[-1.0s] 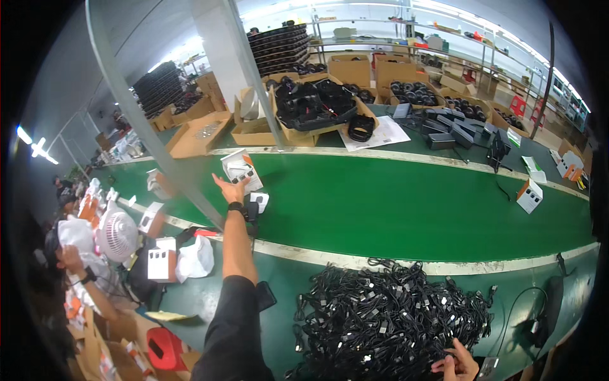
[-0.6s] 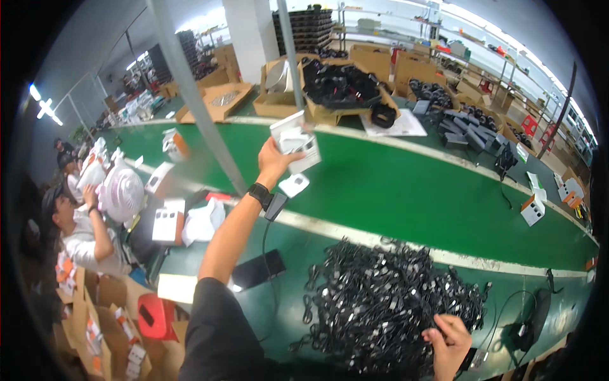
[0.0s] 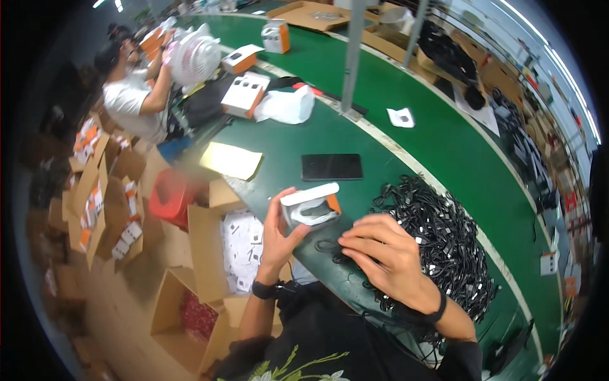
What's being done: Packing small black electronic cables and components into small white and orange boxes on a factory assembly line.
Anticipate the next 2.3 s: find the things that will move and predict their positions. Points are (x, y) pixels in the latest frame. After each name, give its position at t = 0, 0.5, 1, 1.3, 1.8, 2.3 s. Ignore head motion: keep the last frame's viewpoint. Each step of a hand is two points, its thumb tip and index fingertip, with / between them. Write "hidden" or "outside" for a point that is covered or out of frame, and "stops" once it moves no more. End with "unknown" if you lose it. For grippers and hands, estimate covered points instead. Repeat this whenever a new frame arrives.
small white and orange box: (311, 207) (309, 200) (312, 217) (314, 208) (310, 210) (418, 166)
coiled black cable: (334, 249) (310, 198) hidden hidden hidden hidden
left hand: (312, 225)/(296, 191) (305, 213)/(293, 183) (316, 237)/(315, 217) (318, 216)/(320, 204) (310, 238)/(312, 218) (293, 228)/(290, 204)
right hand: (352, 251)/(347, 238) (323, 209)/(316, 194) (343, 238)/(347, 224) (347, 214)/(338, 200) (338, 233)/(334, 216) (432, 181)/(438, 167)

